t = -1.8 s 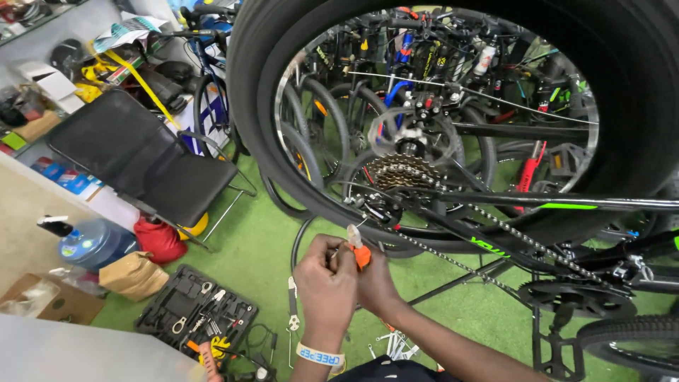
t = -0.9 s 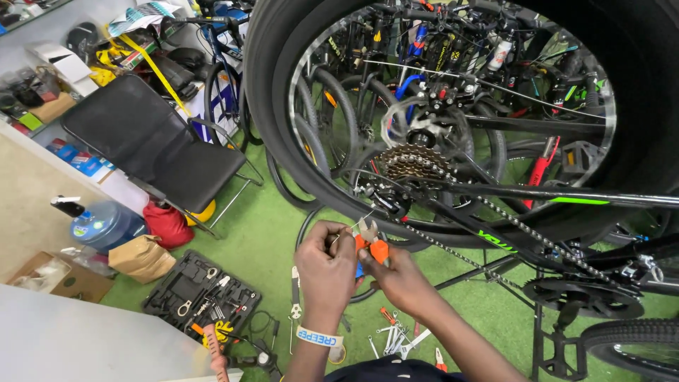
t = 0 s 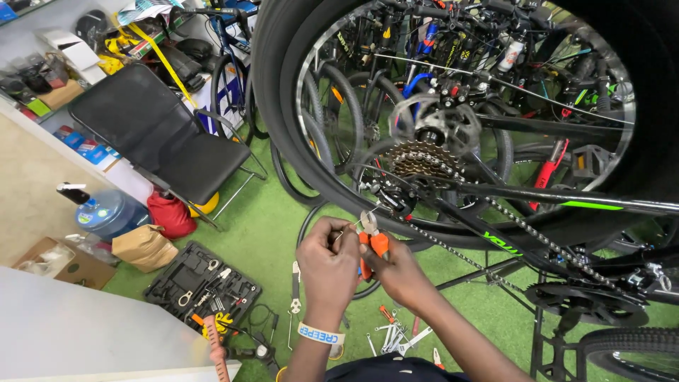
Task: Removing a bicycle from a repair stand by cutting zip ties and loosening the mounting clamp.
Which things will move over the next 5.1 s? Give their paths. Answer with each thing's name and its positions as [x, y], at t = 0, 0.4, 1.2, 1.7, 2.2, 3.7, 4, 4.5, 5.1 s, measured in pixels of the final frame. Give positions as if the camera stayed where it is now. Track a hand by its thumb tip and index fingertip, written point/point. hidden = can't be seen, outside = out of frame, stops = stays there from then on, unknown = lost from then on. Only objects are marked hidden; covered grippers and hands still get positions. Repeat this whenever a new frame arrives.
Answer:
orange-handled cutting pliers: [375, 241] [377, 243] [375, 251] [373, 243] [376, 245] [376, 237] [376, 238] [380, 239] [368, 274]
left hand: [350, 232]/[358, 236] [356, 232]/[364, 238] [349, 223]/[355, 225] [344, 226]/[351, 228] [354, 223]/[359, 220] [358, 221]/[364, 221] [358, 222]/[363, 223] [362, 221]/[365, 224] [327, 218]/[331, 216]
right hand: [360, 246]/[369, 269] [359, 251]/[370, 269] [346, 271]/[360, 272] [356, 256]/[364, 256] [360, 250]/[350, 250] [362, 251]/[364, 259] [363, 252]/[367, 261] [360, 257]/[358, 263] [356, 277]/[352, 282]

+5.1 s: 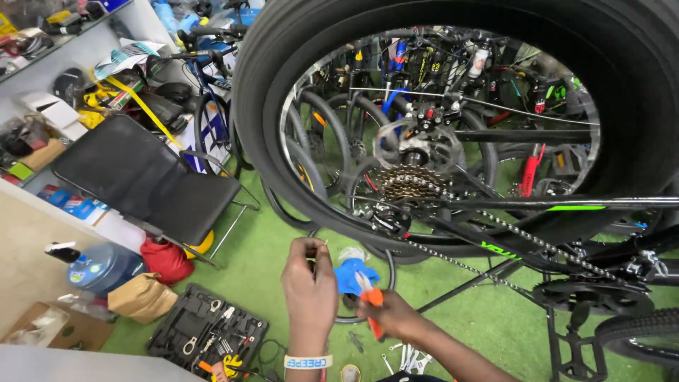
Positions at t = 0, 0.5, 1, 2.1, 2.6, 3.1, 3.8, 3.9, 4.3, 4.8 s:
orange-handled cutting pliers: [371, 298] [469, 335] [498, 356] [471, 376] outside outside [407, 381] [393, 375] [375, 370] [367, 357]
left hand: [323, 251]/[326, 248] [375, 239]/[378, 240] [351, 252]/[355, 253] [397, 374]/[396, 369] outside outside outside outside outside outside
right hand: [360, 303]/[357, 309] [452, 331]/[448, 336] [475, 352]/[474, 354] [423, 371]/[419, 375] outside outside outside outside outside [387, 367]/[387, 368]

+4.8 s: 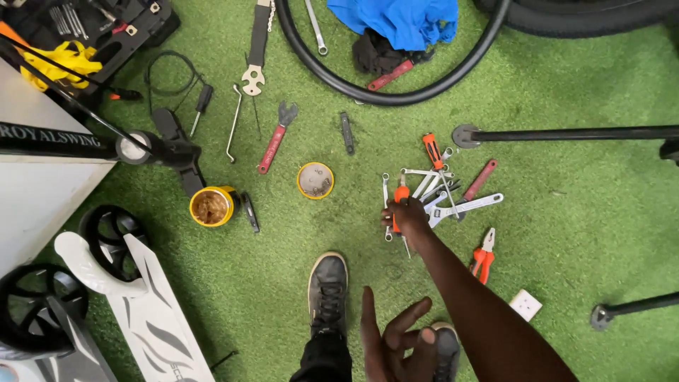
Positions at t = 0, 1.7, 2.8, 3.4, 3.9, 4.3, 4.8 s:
orange-handled cutting pliers: [401, 195] [395, 215] hidden hidden hidden hidden hidden
folding hex key multi-tool: [443, 192] outside hidden hidden hidden hidden hidden
left hand: [428, 327]/[366, 292] outside unknown

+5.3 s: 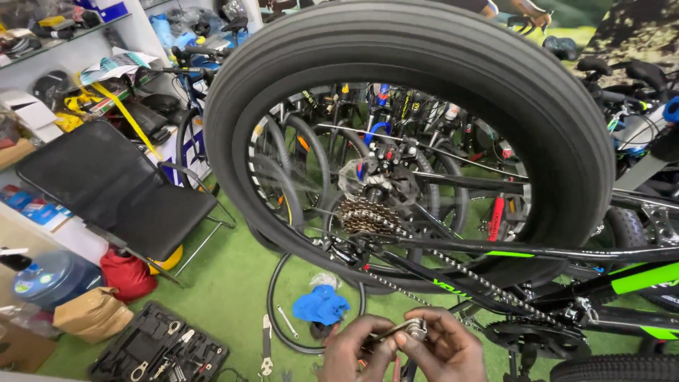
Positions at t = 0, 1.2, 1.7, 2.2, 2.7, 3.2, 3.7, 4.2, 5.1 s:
folding hex key multi-tool: [413, 334] [433, 336] [434, 334] [457, 332] [475, 329] [485, 373] outside outside outside
left hand: [394, 334]/[401, 331] [414, 333]/[419, 340] [416, 317]/[423, 319] [431, 334]/[432, 328] [399, 300]/[394, 284] [394, 306]/[386, 291] outside/[487, 381] outside outside
right hand: [398, 338]/[405, 318] [421, 335]/[419, 323] [430, 345]/[428, 337] [451, 333]/[440, 342] [461, 328]/[462, 328] [480, 333]/[479, 332] outside outside outside

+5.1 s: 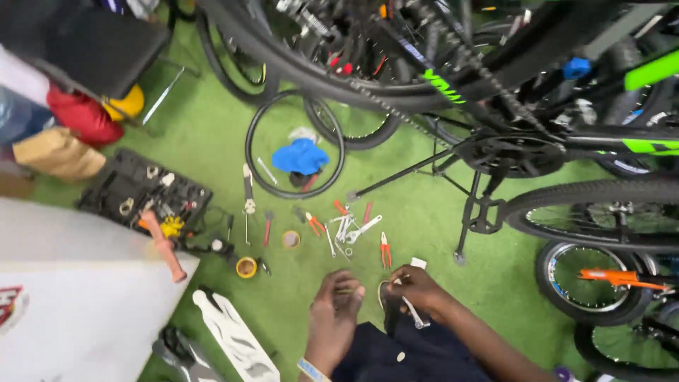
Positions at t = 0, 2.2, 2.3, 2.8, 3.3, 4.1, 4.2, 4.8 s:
black and green mountain bike: [594, 106] [594, 106] [594, 106] [594, 106] [594, 106] [623, 81] [624, 83] [620, 87]
right hand: [388, 288]/[392, 283] [478, 198]/[476, 185] [562, 179]/[577, 159] outside outside outside outside outside

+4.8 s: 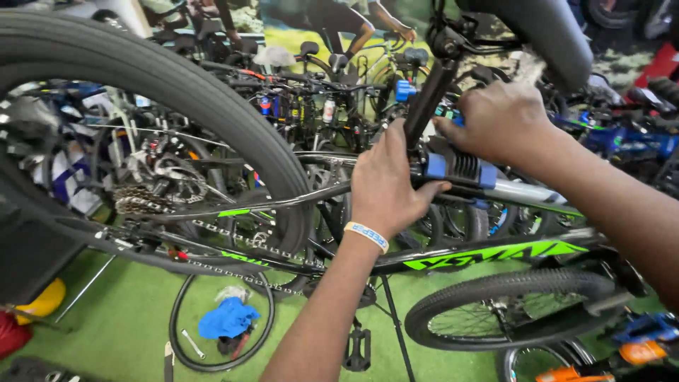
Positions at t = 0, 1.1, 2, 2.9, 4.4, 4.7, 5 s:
blue clamp knob: [458, 119] [473, 126] [474, 122] [480, 117] [482, 124] [476, 116] [496, 119]
left hand: [449, 182]/[404, 126] [471, 175]/[417, 125] [469, 171]/[410, 126] [473, 169]/[410, 123] [460, 174]/[416, 125] [467, 164]/[410, 124] [469, 164]/[412, 127]
right hand: [432, 122]/[473, 122] [458, 135]/[464, 126] [442, 130]/[469, 128] [457, 137]/[455, 113] [462, 136]/[460, 128] [443, 122]/[463, 115] [471, 130]/[460, 134]

